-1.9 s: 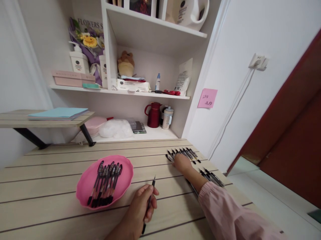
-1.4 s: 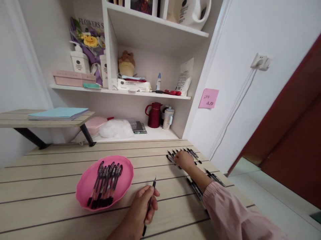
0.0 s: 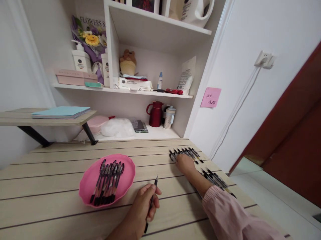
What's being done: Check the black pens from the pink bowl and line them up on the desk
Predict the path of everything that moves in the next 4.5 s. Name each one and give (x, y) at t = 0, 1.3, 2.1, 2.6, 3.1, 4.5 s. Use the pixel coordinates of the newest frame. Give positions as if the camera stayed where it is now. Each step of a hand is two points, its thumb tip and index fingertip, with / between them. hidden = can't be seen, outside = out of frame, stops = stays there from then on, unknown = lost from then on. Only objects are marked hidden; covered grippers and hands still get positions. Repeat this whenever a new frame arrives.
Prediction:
black gel pen: (151, 203) (151, 204) (151, 204) (150, 193) (169, 159) (173, 159)
left hand: (156, 186)/(159, 193) (157, 185)/(160, 193) (156, 186)/(159, 193) (150, 181)/(153, 181) (147, 177)/(154, 177) (168, 200)/(171, 203)
right hand: (179, 162)/(178, 162) (177, 163)/(177, 163) (178, 161)/(178, 161) (154, 201)/(154, 204) (174, 165)/(173, 166) unknown

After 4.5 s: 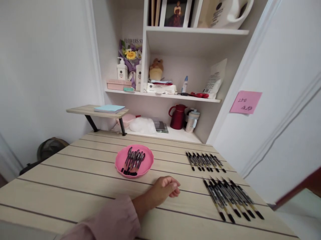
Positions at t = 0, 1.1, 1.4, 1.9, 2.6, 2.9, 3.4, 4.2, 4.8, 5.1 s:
black gel pen: hidden (178, 180) (175, 184) (175, 181) (176, 184) (176, 185) (177, 186) (173, 187) stops
clear and black pen cap: hidden (184, 164) (178, 168) (181, 170) (180, 174) (180, 173) (180, 173) (184, 168) stops
left hand: (180, 184)/(183, 188) (182, 175)/(181, 175) (182, 175)/(179, 180) (181, 176)/(177, 178) (184, 178)/(181, 184) (184, 179)/(180, 186) (184, 182)/(181, 176) (178, 176)/(178, 181) stops

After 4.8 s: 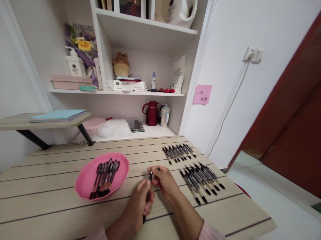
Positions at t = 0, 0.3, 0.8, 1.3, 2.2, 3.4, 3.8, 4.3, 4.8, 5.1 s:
black gel pen: (148, 196) (147, 196) (148, 199) (148, 198) (157, 170) (161, 156) stops
clear and black pen cap: (159, 169) (159, 170) (158, 171) (159, 169) (174, 184) (176, 182) (179, 177) (168, 160) (165, 156) (164, 154)
left hand: (152, 180)/(153, 187) (151, 180)/(153, 187) (151, 181)/(154, 187) (152, 181)/(154, 188) (158, 160)/(158, 161) (161, 151)/(160, 149) (175, 175)/(174, 170) (169, 165)/(168, 166) (166, 151)/(163, 151) (161, 147)/(159, 145)
right hand: (151, 167)/(151, 172) (150, 168)/(151, 172) (150, 169)/(152, 174) (153, 167)/(153, 171) (165, 184)/(165, 185) (171, 181)/(171, 183) (182, 169)/(181, 170) (188, 162)/(188, 163) (179, 179)/(178, 182) (180, 179)/(179, 182)

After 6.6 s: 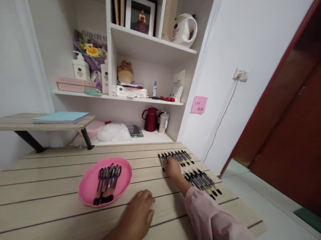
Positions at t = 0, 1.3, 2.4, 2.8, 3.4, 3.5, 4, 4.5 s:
black gel pen: hidden hidden (152, 193) (160, 210) (161, 216) (162, 216) (163, 218) (164, 219)
clear and black pen cap: hidden hidden (156, 173) (163, 189) (183, 173) (187, 169) (177, 185) (181, 186)
left hand: (151, 214)/(158, 207) (151, 213)/(158, 206) (153, 191)/(148, 199) (167, 193)/(165, 194) (166, 201)/(169, 201) (166, 201)/(169, 200) (168, 204)/(171, 202) (169, 202)/(172, 204)
right hand: (170, 165)/(167, 164) (165, 172)/(166, 172) (166, 179)/(158, 183) (166, 176)/(162, 183) (186, 165)/(181, 166) (187, 164)/(183, 165) (180, 188)/(180, 189) (179, 188)/(181, 196)

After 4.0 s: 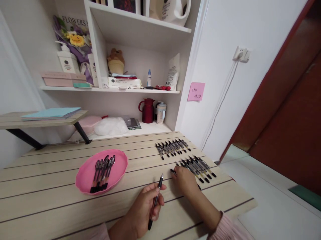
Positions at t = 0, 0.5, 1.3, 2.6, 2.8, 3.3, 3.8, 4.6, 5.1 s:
small silver pen tip cone: (162, 175) (164, 176) (164, 177) (168, 170) (177, 170) hidden hidden hidden hidden
left hand: (161, 189)/(164, 187) (161, 187)/(165, 189) (162, 187)/(166, 195) stops
right hand: (175, 175)/(175, 175) (173, 174)/(175, 181) (167, 174)/(162, 178) (170, 170)/(167, 172) (176, 170)/(175, 176) (184, 185)/(187, 188) (183, 187)/(185, 187) (182, 184)/(185, 186) (183, 183)/(184, 186)

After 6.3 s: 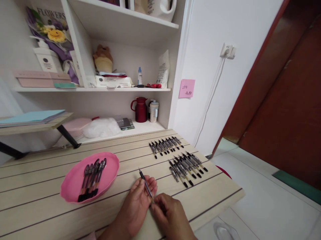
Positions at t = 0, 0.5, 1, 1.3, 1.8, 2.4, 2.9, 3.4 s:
black gel pen: (147, 189) (171, 177) (172, 177) (172, 177) (172, 177) (174, 176) stops
left hand: (145, 181)/(146, 178) (144, 182)/(151, 178) (146, 184)/(151, 179) (147, 184)/(153, 178) (162, 169)/(165, 169) (163, 168)/(167, 168) (164, 167)/(167, 167) (159, 168)/(163, 167)
right hand: (155, 205)/(154, 210) (179, 186)/(180, 193) (183, 190)/(185, 193) (190, 188)/(191, 192) (186, 184)/(188, 188) (181, 190)/(182, 193) (182, 188)/(182, 192) (181, 194)/(182, 198)

